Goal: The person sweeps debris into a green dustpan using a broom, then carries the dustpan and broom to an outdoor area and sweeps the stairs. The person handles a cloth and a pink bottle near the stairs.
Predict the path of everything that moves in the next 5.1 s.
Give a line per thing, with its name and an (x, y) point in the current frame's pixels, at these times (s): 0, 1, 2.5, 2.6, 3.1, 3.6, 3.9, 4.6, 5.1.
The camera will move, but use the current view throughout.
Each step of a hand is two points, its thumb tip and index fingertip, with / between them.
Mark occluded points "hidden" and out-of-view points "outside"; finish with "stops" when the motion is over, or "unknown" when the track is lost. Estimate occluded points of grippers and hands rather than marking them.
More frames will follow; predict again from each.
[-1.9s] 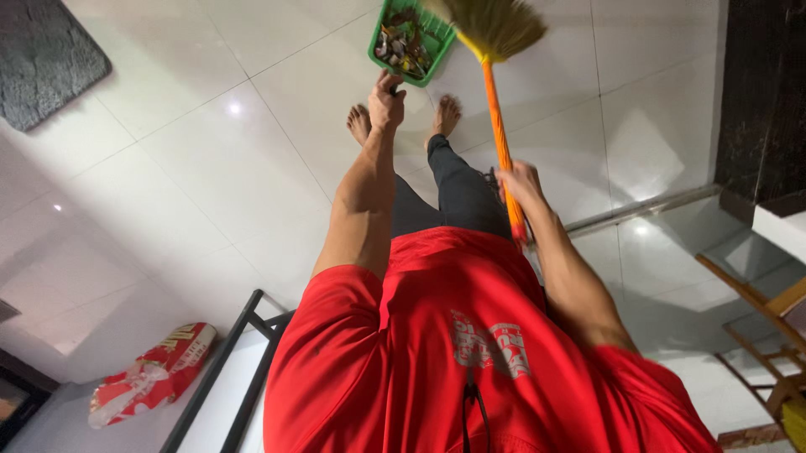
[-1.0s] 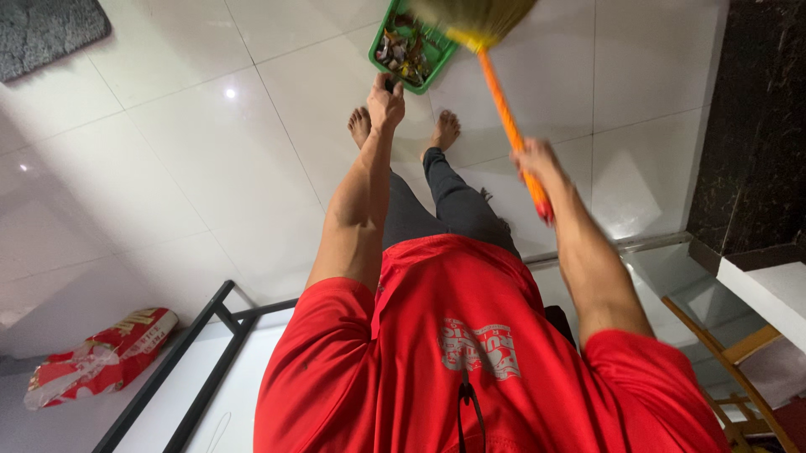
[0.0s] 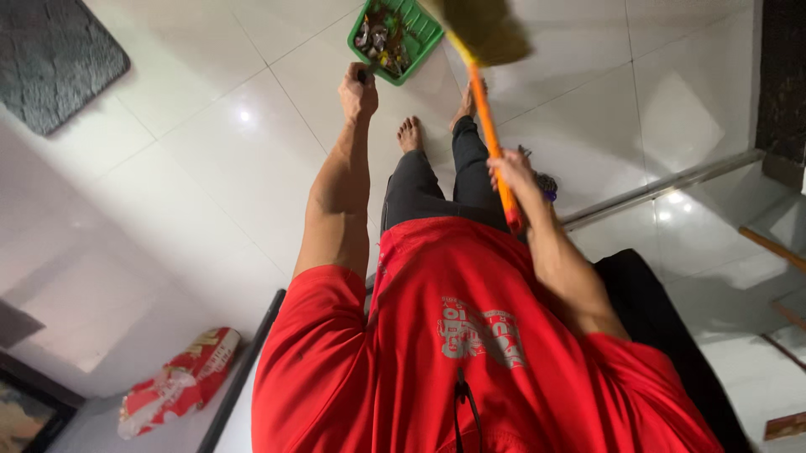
green long-handled dustpan: (393, 40) (364, 76) (364, 97) (360, 106) (319, 149) (317, 131) (322, 124) (330, 124) (326, 131)
orange-handled grass broom: (482, 103) (452, 125) (479, 45) (468, 52) (403, 88) (424, 140) (479, 104) (424, 145) (418, 138)
left hand: (368, 75)/(365, 68) (360, 105)/(351, 101) (357, 148)/(349, 142) (352, 165)/(345, 159) (324, 192)/(318, 188) (316, 181)/(309, 172) (317, 164)/(312, 156) (321, 159)/(315, 155) (325, 159)/(317, 154)
right hand: (488, 161)/(487, 160) (490, 197)/(486, 176) (530, 108)/(521, 70) (515, 107)/(505, 75) (444, 128)/(443, 123) (479, 216)/(480, 184) (487, 174)/(492, 160) (464, 224)/(470, 196) (451, 186)/(453, 175)

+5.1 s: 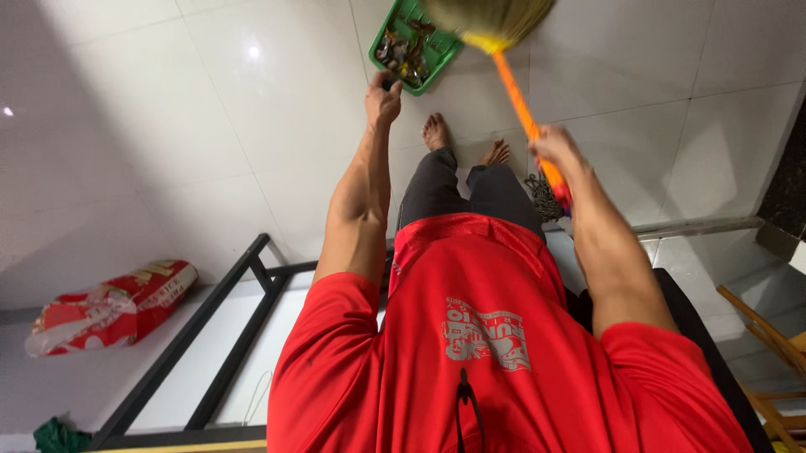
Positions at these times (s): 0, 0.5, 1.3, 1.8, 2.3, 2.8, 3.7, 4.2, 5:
green long-handled dustpan: (412, 49) (454, 29) outside outside outside outside outside outside outside
orange-handled grass broom: (513, 86) (603, 95) (624, 54) outside outside outside outside outside outside
left hand: (399, 81)/(390, 73) (417, 81)/(416, 73) (504, 36)/(501, 28) (459, 17)/(455, 9) outside outside outside outside outside
right hand: (531, 147)/(532, 138) (582, 187)/(592, 166) (631, 136)/(627, 127) (626, 92)/(628, 76) (587, 37)/(588, 34) outside outside outside outside

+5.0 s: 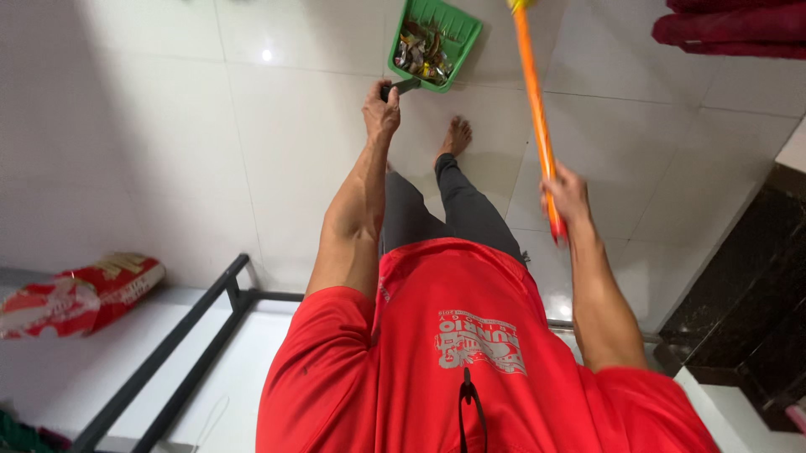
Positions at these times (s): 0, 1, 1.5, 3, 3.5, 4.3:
green long-handled dustpan: (431, 47) (405, 32) (416, 77) (418, 178) (398, 183) (377, 147)
orange-handled grass broom: (530, 78) (518, 133) (448, 172) (435, 305) (370, 280) (409, 244)
left hand: (394, 87)/(388, 82) (363, 77)/(361, 69) (383, 99)/(381, 88) (378, 174)/(383, 168) (364, 175)/(366, 169) (334, 159)/(339, 153)
right hand: (545, 181)/(545, 158) (480, 223)/(484, 212) (434, 250)/(432, 244) (396, 316)/(400, 313) (311, 346)/(326, 331) (372, 324)/(379, 312)

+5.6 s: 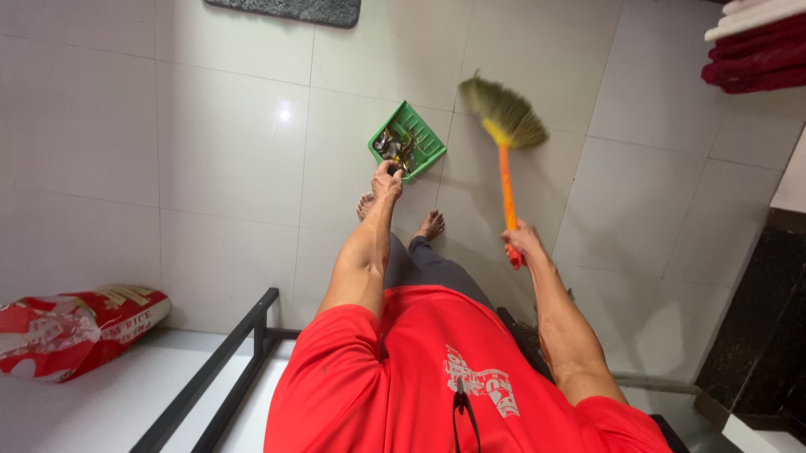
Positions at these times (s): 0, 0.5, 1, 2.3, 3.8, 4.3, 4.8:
green long-handled dustpan: (407, 142) (379, 128) (346, 95) (310, 92) (298, 137) (278, 142) (253, 125)
orange-handled grass broom: (505, 174) (446, 162) (452, 37) (395, 71) (430, 140) (362, 150) (299, 112)
left hand: (402, 169)/(397, 163) (362, 149)/(361, 144) (341, 120)/(336, 116) (307, 125)/(297, 121) (274, 169)/(266, 163) (260, 176)/(253, 170) (227, 155)/(223, 149)
right hand: (501, 236)/(502, 227) (477, 252)/(484, 224) (472, 126)/(474, 103) (439, 130)/(433, 119) (446, 224)/(451, 196) (391, 214)/(391, 202) (338, 223)/(350, 192)

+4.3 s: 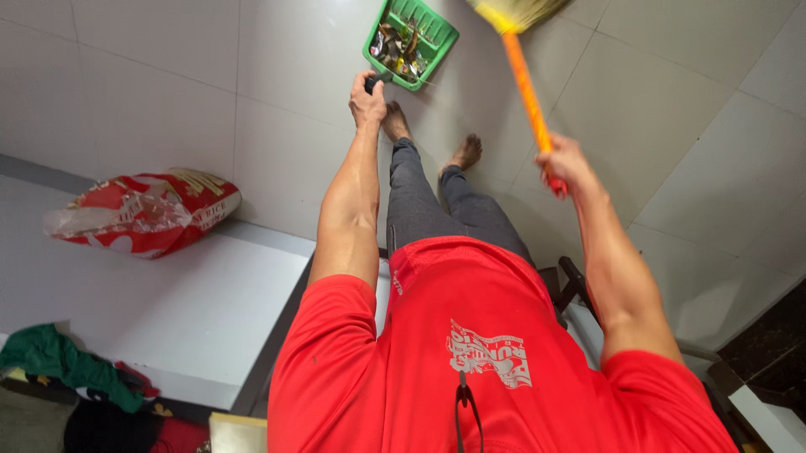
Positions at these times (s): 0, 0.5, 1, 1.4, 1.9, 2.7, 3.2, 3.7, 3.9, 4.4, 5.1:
green long-handled dustpan: (408, 43) (390, 15) outside outside outside outside outside outside outside outside outside
orange-handled grass broom: (520, 73) (496, 17) outside outside outside outside outside outside outside outside outside
left hand: (380, 83)/(372, 74) (353, 52)/(347, 42) outside outside (123, 58)/(119, 58) outside outside outside outside outside outside
right hand: (537, 159)/(535, 144) (519, 172)/(531, 135) (525, 52)/(536, 3) outside outside outside outside outside outside outside outside

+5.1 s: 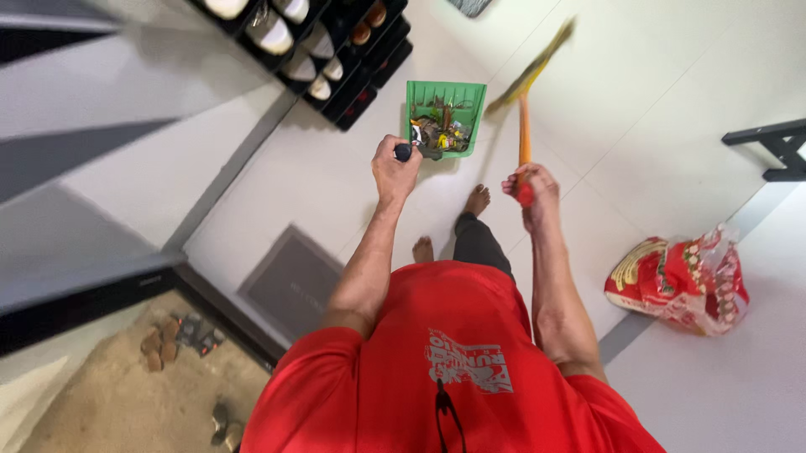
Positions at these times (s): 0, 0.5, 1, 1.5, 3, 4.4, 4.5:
green long-handled dustpan: (443, 121) outside outside outside outside outside outside
orange-handled grass broom: (524, 120) (602, 2) outside outside outside outside outside
left hand: (414, 147)/(405, 145) (492, 3)/(482, 2) outside outside outside outside outside
right hand: (526, 172)/(519, 168) (573, 104)/(572, 106) outside outside outside outside outside

